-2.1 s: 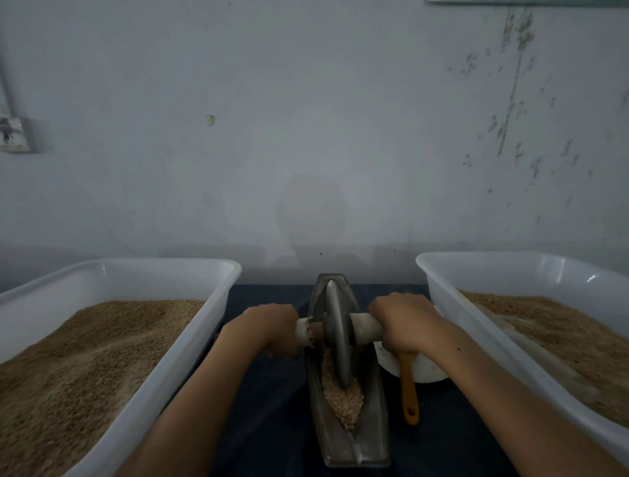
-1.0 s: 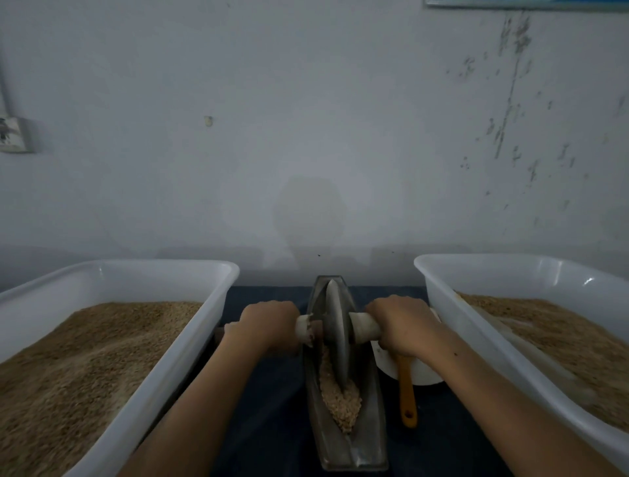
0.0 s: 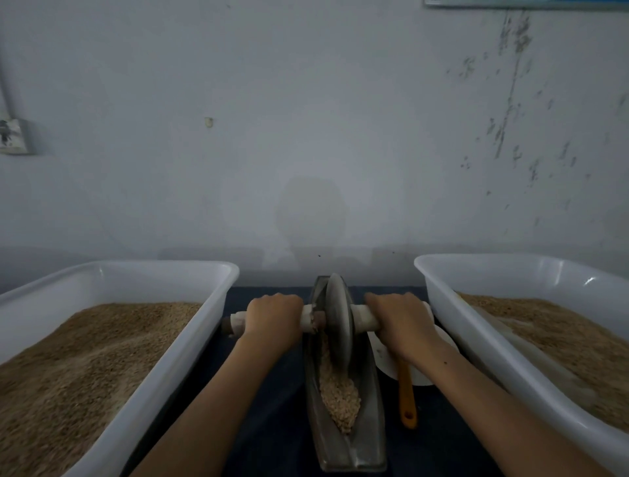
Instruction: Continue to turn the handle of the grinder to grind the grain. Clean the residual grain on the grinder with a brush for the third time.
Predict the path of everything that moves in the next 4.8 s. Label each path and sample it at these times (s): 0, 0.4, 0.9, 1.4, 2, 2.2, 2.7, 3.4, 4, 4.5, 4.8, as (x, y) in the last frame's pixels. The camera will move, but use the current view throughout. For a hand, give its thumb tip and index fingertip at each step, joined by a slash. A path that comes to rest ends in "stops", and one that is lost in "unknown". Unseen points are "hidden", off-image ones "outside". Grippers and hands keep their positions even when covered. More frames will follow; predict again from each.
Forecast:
metal grinding wheel with white handles: (338, 319) (340, 335) (338, 318) (340, 326) (340, 331) (337, 325) (336, 323) (332, 322) (314, 283) (307, 264) (303, 264)
orange-handled brush: (405, 388) (405, 388) (405, 388) (405, 388) (405, 388) (405, 388) (405, 388) (404, 381) (402, 329) (353, 292) (346, 307)
left hand: (296, 317)/(294, 310) (291, 355)/(293, 342) (298, 313)/(298, 305) (298, 331)/(296, 319) (297, 348)/(296, 331) (300, 338)/(296, 329) (303, 339)/(297, 315) (303, 334)/(294, 322) (288, 306)/(279, 299) (282, 290)/(275, 285) (280, 291)/(271, 288)
right hand: (375, 313)/(366, 306) (383, 347)/(377, 340) (377, 321)/(368, 311) (377, 331)/(369, 323) (381, 341)/(373, 329) (377, 324)/(368, 319) (367, 335)/(353, 290) (411, 376)/(382, 353) (405, 344)/(391, 329) (339, 295)/(334, 300) (338, 309)/(330, 315)

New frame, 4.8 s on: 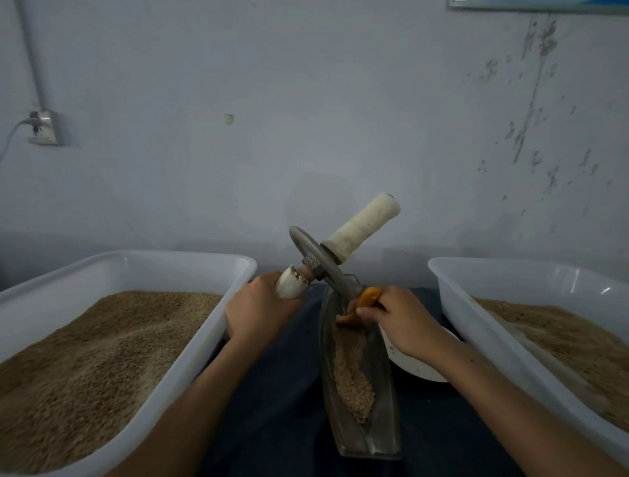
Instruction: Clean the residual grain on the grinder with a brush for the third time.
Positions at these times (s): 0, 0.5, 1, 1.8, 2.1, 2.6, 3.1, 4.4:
metal grinding wheel with white handles: (320, 262) (321, 259) (325, 260) (326, 266) (330, 268) (331, 270) (334, 274) (332, 284)
orange-handled brush: (362, 305) (365, 297) (371, 282) (390, 316) (380, 343) (384, 329) (384, 320) (414, 296)
left hand: (298, 286)/(289, 283) (296, 284)/(288, 280) (300, 284)/(292, 278) (309, 293)/(297, 293) (308, 297)/(298, 294) (308, 300)/(299, 296) (311, 303)/(301, 298) (306, 309)/(300, 303)
right hand: (354, 306)/(346, 311) (359, 299)/(349, 293) (364, 276)/(365, 290) (407, 268)/(399, 293) (380, 294)/(380, 320) (385, 271)/(384, 297) (391, 275)/(393, 306) (426, 256)/(425, 284)

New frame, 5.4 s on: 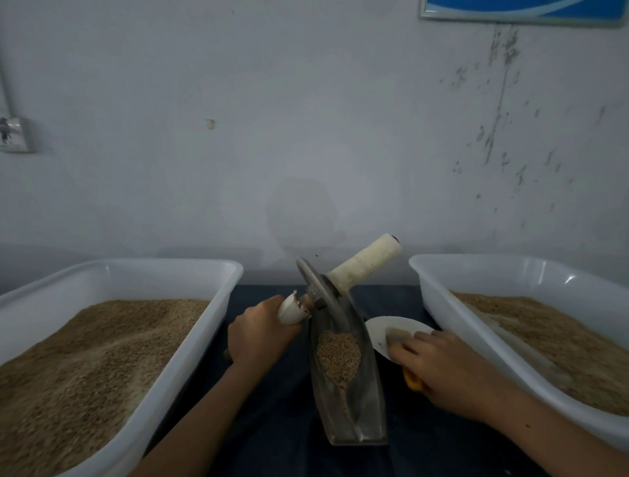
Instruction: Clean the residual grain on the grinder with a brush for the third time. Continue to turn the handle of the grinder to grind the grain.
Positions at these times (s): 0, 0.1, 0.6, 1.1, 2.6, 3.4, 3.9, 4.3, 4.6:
metal grinding wheel with white handles: (321, 293) (323, 294) (325, 296) (334, 310) (336, 317) (336, 316) (340, 328) (336, 314) (339, 322)
orange-handled brush: (408, 369) (412, 370) (421, 379) stops
left hand: (300, 315)/(290, 313) (301, 314)/(290, 312) (301, 314)/(290, 311) (301, 315)/(290, 313) (306, 324)/(302, 311) (303, 325)/(302, 308) (300, 345)/(306, 326) (306, 319)/(301, 304) (302, 331)/(303, 315)
right hand: (424, 408)/(394, 367) (452, 434)/(406, 381) (424, 368)/(396, 310) (379, 309)/(354, 285) (370, 309)/(360, 299) (387, 311)/(378, 309) (379, 333)/(364, 320) (373, 307)/(362, 296) (377, 322)/(364, 312)

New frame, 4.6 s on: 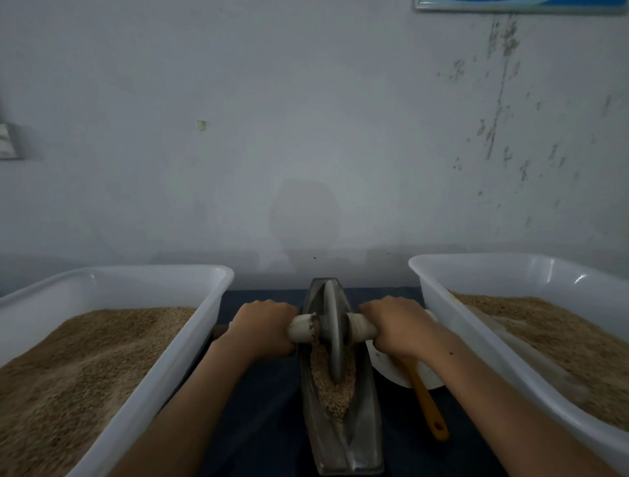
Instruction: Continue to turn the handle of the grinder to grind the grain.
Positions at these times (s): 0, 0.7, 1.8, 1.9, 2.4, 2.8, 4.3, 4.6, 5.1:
left hand: (295, 339)/(296, 322) (295, 338)/(296, 321) (291, 349)/(295, 332) (293, 336)/(293, 321) (284, 357)/(293, 338) (292, 324)/(289, 312) (288, 338)/(286, 322) (285, 343)/(285, 324) (288, 329)/(286, 317)

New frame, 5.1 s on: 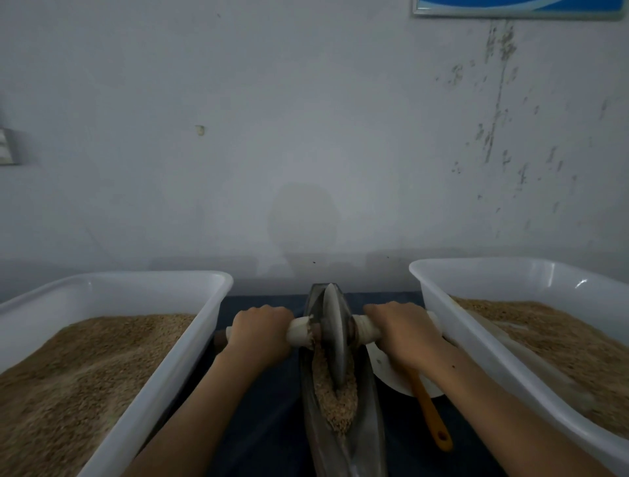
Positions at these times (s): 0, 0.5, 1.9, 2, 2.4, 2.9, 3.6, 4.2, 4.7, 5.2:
left hand: (288, 336)/(286, 324) (284, 367)/(283, 344) (284, 355)/(284, 334) (285, 362)/(285, 338) (287, 338)/(283, 322) (285, 358)/(282, 334) (285, 357)/(285, 336) (281, 362)/(281, 341) (284, 341)/(282, 326) (282, 350)/(281, 332)
right hand: (377, 325)/(369, 324) (382, 342)/(374, 333) (383, 334)/(373, 326) (384, 339)/(376, 332) (377, 328)/(368, 320) (382, 329)/(370, 323) (378, 332)/(367, 323) (379, 334)/(367, 323) (376, 323)/(366, 320) (379, 329)/(368, 323)

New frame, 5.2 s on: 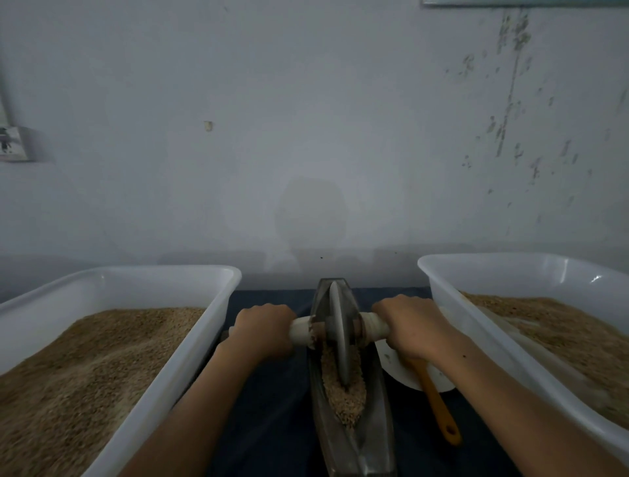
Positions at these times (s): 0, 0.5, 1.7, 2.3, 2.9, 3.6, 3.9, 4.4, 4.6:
left hand: (290, 344)/(289, 326) (287, 357)/(289, 333) (292, 330)/(290, 318) (292, 343)/(289, 324) (291, 348)/(290, 326) (289, 353)/(288, 331) (291, 342)/(288, 324) (288, 359)/(288, 336) (290, 357)/(290, 334)
right hand: (388, 323)/(377, 318) (389, 329)/(378, 319) (388, 317)/(376, 313) (387, 319)/(375, 313) (389, 331)/(379, 325) (389, 333)/(381, 325) (389, 327)/(380, 324) (386, 329)/(379, 326) (387, 329)/(383, 331)

